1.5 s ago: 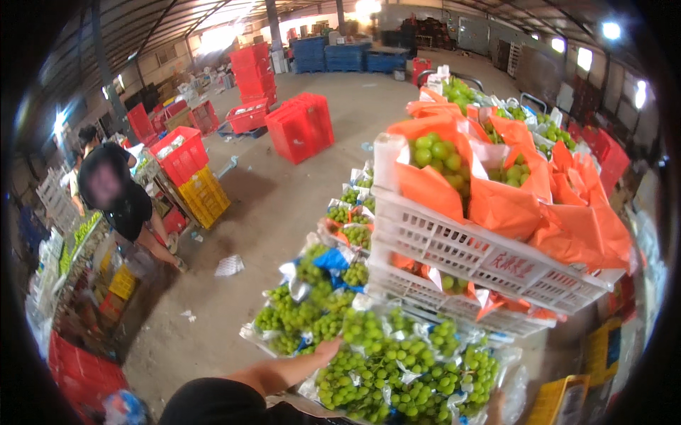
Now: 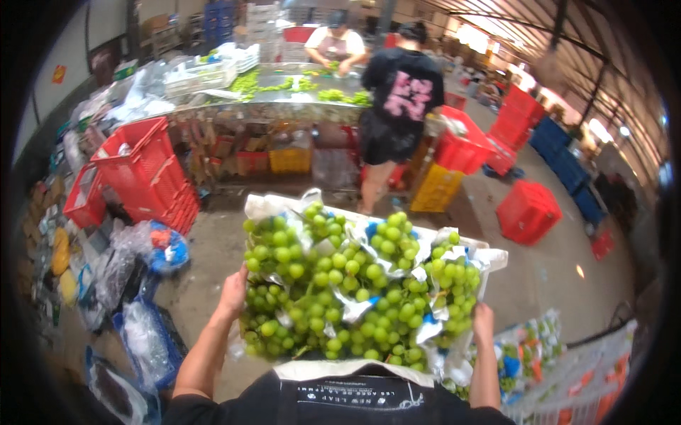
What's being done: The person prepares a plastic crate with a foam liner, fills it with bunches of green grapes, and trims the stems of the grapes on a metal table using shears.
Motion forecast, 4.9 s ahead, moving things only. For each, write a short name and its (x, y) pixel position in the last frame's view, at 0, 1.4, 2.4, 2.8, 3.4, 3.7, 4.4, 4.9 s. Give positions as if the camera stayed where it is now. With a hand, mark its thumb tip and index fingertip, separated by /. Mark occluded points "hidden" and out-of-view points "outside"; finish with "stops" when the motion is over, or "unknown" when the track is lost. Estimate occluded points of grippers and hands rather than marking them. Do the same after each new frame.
white plastic crate of grapes: (362, 287) (193, 116) (190, 116) (200, 110) stops
large green grape bunch: hidden hidden (205, 75) (205, 75) (212, 78) (213, 66) (271, 67) (293, 95)
left hand: (243, 265)/(254, 277) (135, 143)/(143, 147) (144, 107)/(149, 116) (142, 104)/(141, 110) (204, 79)/(200, 80) (206, 63)/(202, 64) (264, 51)/(260, 50) (306, 94)/(304, 94)
right hand: (478, 303)/(473, 306) (253, 80)/(257, 85) (243, 88)/(248, 91) (239, 79)/(245, 82) (276, 98)/(277, 99) (299, 117)/(300, 117) (305, 125)/(312, 120) (322, 120)/(327, 121)

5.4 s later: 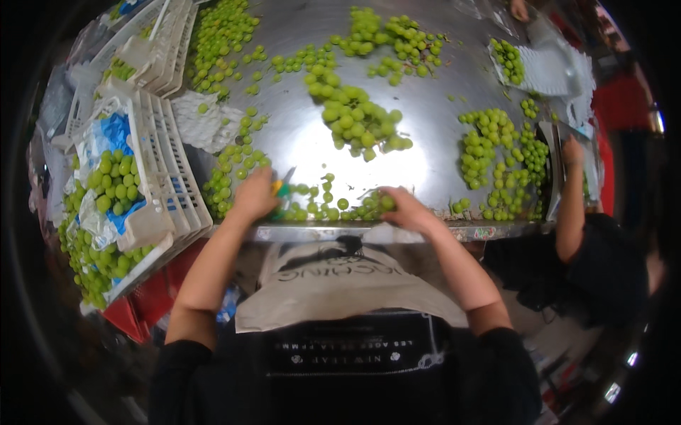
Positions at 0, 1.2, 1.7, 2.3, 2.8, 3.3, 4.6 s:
green and yellow shears: (282, 186) (227, 230) (225, 227) (223, 243) (286, 205) (354, 179) (355, 183)
left hand: (276, 196)/(271, 180) (246, 251)/(242, 224) (245, 245)/(239, 220) (242, 255)/(236, 224) (306, 214)/(303, 198) (363, 180)/(346, 178) (357, 185)/(349, 178)
right hand: (385, 217)/(378, 191) (252, 136)/(258, 106) (326, 194)/(301, 172) (232, 218)/(212, 204) (393, 163)/(400, 166) (387, 167)/(386, 170) (358, 190)/(346, 192)

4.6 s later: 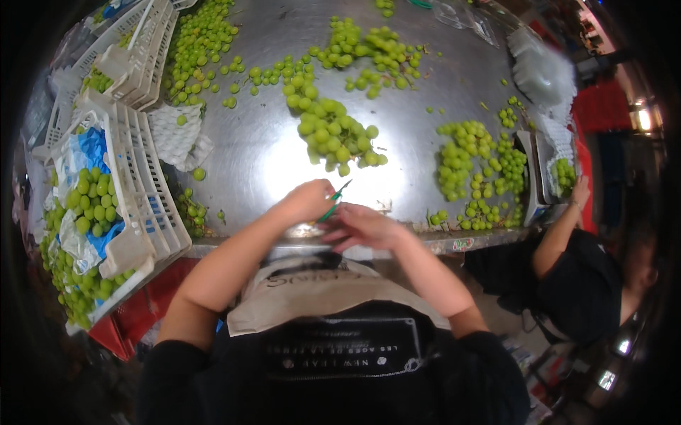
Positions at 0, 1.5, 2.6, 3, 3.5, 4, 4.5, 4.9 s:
large green grape bunch: (332, 127) (324, 113) (318, 101) stops
small green grape cluster: hidden hidden hidden hidden hidden (355, 150) (353, 176) (352, 174)
green and yellow shears: (334, 200) (316, 163) (313, 172) (316, 175) (309, 184) (247, 197) stops
left hand: (336, 201)/(327, 194) (329, 170)/(325, 174) (323, 163)/(329, 166) (324, 163)/(331, 164) (305, 193)/(300, 195) (328, 190)/(318, 174) (349, 185)/(344, 190) (333, 199)/(323, 187)
right hand: (337, 208)/(324, 208) (357, 160)/(348, 145) (311, 200)/(310, 159) (315, 198)/(313, 160) (329, 207)/(338, 145) (352, 146)/(356, 124) (357, 162)/(364, 150) (365, 154)/(367, 150)

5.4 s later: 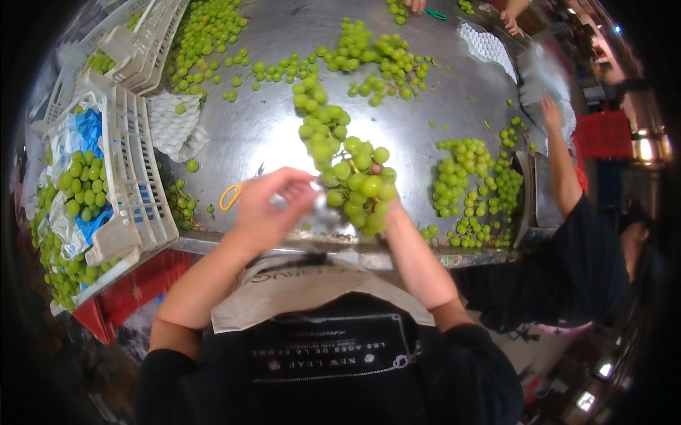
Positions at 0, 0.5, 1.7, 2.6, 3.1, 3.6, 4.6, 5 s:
small green grape cluster: (359, 186) (351, 187) (320, 165) (383, 162) (391, 183) (381, 182) (370, 146) (392, 154)
left hand: (312, 198)/(311, 172) (323, 145)/(334, 118) (276, 117)/(326, 116) (318, 171)/(328, 149) (347, 167)/(377, 148) (353, 170)/(364, 122) (320, 109)/(364, 132) (332, 142)/(349, 145)
right hand: (366, 161)/(343, 162) (367, 163)/(335, 168) (374, 188)/(374, 153) (406, 136)/(360, 122) (386, 151)/(363, 138) (397, 157)/(367, 141) (414, 152)/(383, 120) (443, 156)/(396, 124)

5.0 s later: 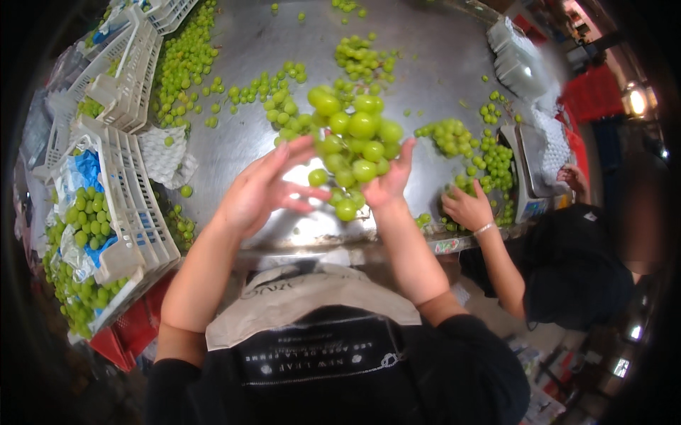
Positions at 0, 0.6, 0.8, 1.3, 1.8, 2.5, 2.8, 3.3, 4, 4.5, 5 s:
large green grape bunch: (287, 117) (287, 117) (287, 117) (287, 117) (287, 117) (287, 117) (287, 117) (287, 117) (286, 123) (316, 171) (286, 142)
small green grape cluster: (354, 147) (406, 198) (382, 219) (328, 213) (324, 205) (343, 154) (351, 156) (420, 141) stops
single green grape: hidden (373, 165) (335, 184) (275, 159) (211, 178) hidden hidden hidden hidden hidden hidden
left hand: (286, 143)/(311, 145) (354, 203)/(353, 141) (337, 203)/(345, 161) (281, 177)/(284, 144) (198, 182)/(228, 177) (305, 205)/(303, 180) (305, 194)/(301, 171) (248, 198)/(245, 185) (282, 134)/(289, 134) (272, 173)/(275, 143) (245, 150)/(279, 139)
right hand: (409, 139)/(360, 119) (406, 181)/(376, 174) (393, 190)/(364, 183) (354, 209)/(323, 195) (342, 195)/(302, 198) (360, 149)/(331, 140) (379, 142)/(342, 134) (428, 140)/(435, 127) (301, 127)/(307, 103) (322, 162)/(305, 167) (337, 131)/(309, 152)

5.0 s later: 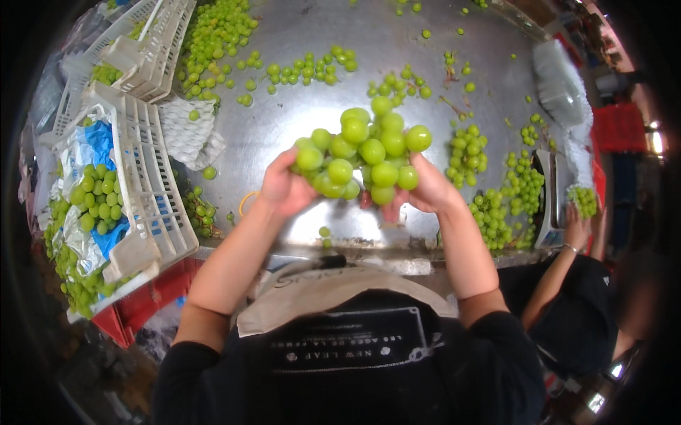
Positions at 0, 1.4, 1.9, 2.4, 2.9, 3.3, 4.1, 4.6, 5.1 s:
large green grape bunch: (362, 154) (388, 170) (389, 184) (389, 182) (380, 198) (377, 187) (382, 179) (393, 205) (380, 213)
left hand: (294, 143)/(331, 135) (331, 200)/(330, 164) (347, 202)/(345, 186) (329, 208)/(337, 188) (315, 218)/(320, 208) (320, 205)/(316, 190) (303, 158)/(304, 117) (371, 208)/(379, 186) (363, 199)/(371, 182)
right hand: (401, 141)/(363, 154) (405, 155)/(385, 141) (414, 152)/(388, 142) (414, 149)/(382, 139) (390, 161)/(370, 150) (396, 157)/(372, 144) (411, 156)/(385, 142) (373, 171)/(355, 153) (362, 167)/(339, 157)

